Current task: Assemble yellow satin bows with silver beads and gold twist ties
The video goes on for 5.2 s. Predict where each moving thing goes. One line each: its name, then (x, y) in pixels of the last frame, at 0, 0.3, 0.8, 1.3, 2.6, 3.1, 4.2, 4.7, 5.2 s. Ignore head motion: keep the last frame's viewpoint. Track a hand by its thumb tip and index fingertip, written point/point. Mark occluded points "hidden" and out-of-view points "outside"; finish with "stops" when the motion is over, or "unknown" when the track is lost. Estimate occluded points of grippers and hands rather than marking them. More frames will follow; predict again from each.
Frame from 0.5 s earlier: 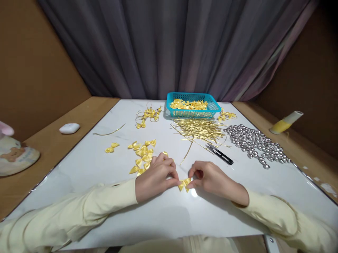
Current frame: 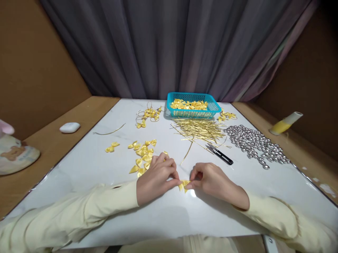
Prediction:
yellow satin bow: (184, 186) (184, 186) (183, 187) (183, 188) (160, 141) stops
yellow satin bow: (112, 147) (112, 147) (112, 147) (112, 147) (112, 147) (111, 150) (180, 184) stops
left hand: (182, 182)/(177, 183) (182, 183)/(177, 185) (182, 185)/(175, 187) (183, 185)/(177, 187) (107, 147)/(96, 153) (108, 153)/(104, 155) (178, 183)/(178, 181) (178, 180)/(176, 182) (179, 177)/(176, 180)
right hand: (186, 186)/(193, 183) (186, 186)/(193, 187) (184, 191)/(191, 185) (183, 189)/(194, 189) (188, 172)/(189, 178) (187, 172)/(189, 178) (185, 181)/(183, 181) (186, 179)/(189, 180) (185, 181)/(189, 176)

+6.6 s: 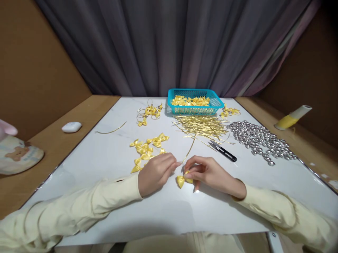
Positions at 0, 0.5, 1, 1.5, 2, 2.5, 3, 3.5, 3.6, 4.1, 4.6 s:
left hand: (178, 163)/(176, 172) (182, 175)/(180, 175) (182, 176)/(180, 176) (182, 179)/(179, 180) (184, 181)/(180, 180) (182, 180)/(179, 181) stops
right hand: (186, 176)/(187, 172) (189, 172)/(187, 173) (191, 173)/(188, 175) (190, 177)/(189, 176) (192, 180)/(193, 181) (192, 182)/(193, 181) (186, 189)/(192, 179) (186, 182)/(193, 177) (186, 182)/(193, 177) (185, 181)/(193, 179) (192, 177)/(193, 178)

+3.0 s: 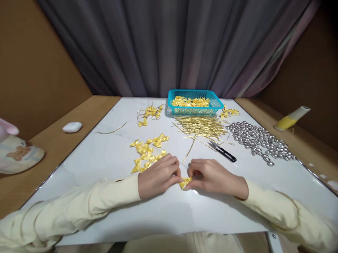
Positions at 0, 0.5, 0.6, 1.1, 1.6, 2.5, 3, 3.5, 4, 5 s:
yellow satin bow: (185, 182) (186, 180) (185, 180) (185, 180) (186, 181) (187, 179) (184, 166) (185, 165) (185, 167) (184, 168)
left hand: (184, 179)/(180, 180) (184, 178)/(179, 178) (184, 177)/(179, 177) (184, 177)/(178, 178) (182, 178)/(180, 179) (182, 176)/(180, 178) (181, 163)/(179, 165) (182, 164)/(178, 167) stops
right hand: (186, 189)/(192, 179) (186, 182)/(193, 177) (186, 182)/(193, 177) (185, 180)/(193, 179) (192, 177)/(193, 178) (193, 177)/(193, 179) (190, 164)/(191, 166) (187, 166)/(189, 163) (188, 166)/(190, 166) (187, 167)/(191, 168)

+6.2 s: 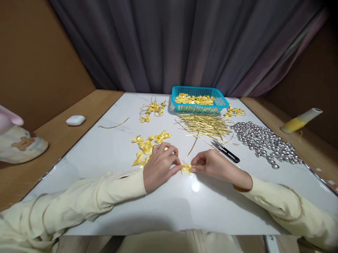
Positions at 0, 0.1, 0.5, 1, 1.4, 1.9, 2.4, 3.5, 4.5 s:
yellow satin bow: (186, 169) (186, 169) (186, 168) (187, 171) (187, 172) (164, 151) (159, 145) stops
yellow satin bow: hidden hidden hidden hidden hidden hidden (146, 148) (180, 170) (180, 171)
left hand: (184, 166)/(178, 166) (183, 166)/(178, 167) (183, 166)/(178, 167) (181, 160)/(179, 166) (185, 173)/(185, 169) (163, 148)/(161, 150) (150, 149)/(143, 152) (175, 172)/(178, 169) (177, 172)/(177, 167)
right hand: (191, 169)/(193, 168) (190, 169)/(193, 168) (190, 169)/(193, 168) (193, 172)/(193, 168) (192, 173)/(191, 167) (192, 164)/(191, 163) (192, 163)/(191, 164) (186, 172)/(185, 167) (186, 171)/(185, 166)

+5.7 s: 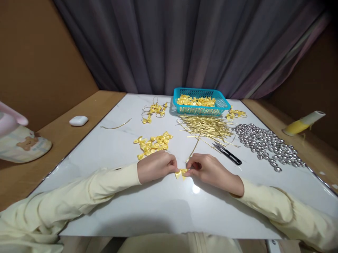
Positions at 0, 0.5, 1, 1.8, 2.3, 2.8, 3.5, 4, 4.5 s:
yellow satin bow: (181, 173) (182, 173) (181, 174) (181, 177) (161, 158) stops
yellow satin bow: hidden hidden hidden hidden hidden (144, 144) (145, 144) (172, 171) (178, 165)
left hand: (180, 169)/(175, 172) (176, 169)/(175, 176) (175, 169)/(176, 173) (173, 173)/(176, 176) (139, 139)/(141, 144) (143, 148)/(138, 149) (142, 147)/(147, 141) (170, 172)/(181, 161) (175, 161)/(170, 171)
right hand: (185, 173)/(189, 172) (188, 172)/(189, 173) (188, 174)/(189, 176) (187, 178)/(192, 182) (189, 164)/(190, 172) (188, 172)/(193, 178) (188, 169)/(192, 175) (175, 169)/(176, 174) (183, 159)/(183, 170)

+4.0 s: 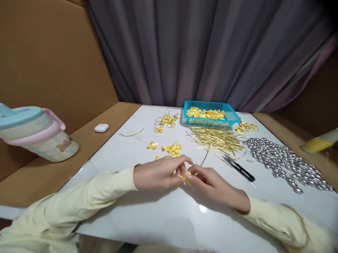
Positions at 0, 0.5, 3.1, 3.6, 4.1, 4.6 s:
yellow satin bow: (185, 179) (191, 173) (222, 181) (220, 181) (222, 181) (223, 180)
left hand: (184, 179)/(194, 169) (189, 169)/(184, 178) (227, 176)/(219, 185) (225, 176)/(218, 184) (226, 176)/(218, 184) (228, 176)/(220, 185)
right hand: (189, 177)/(189, 183) (196, 168)/(195, 178) unknown

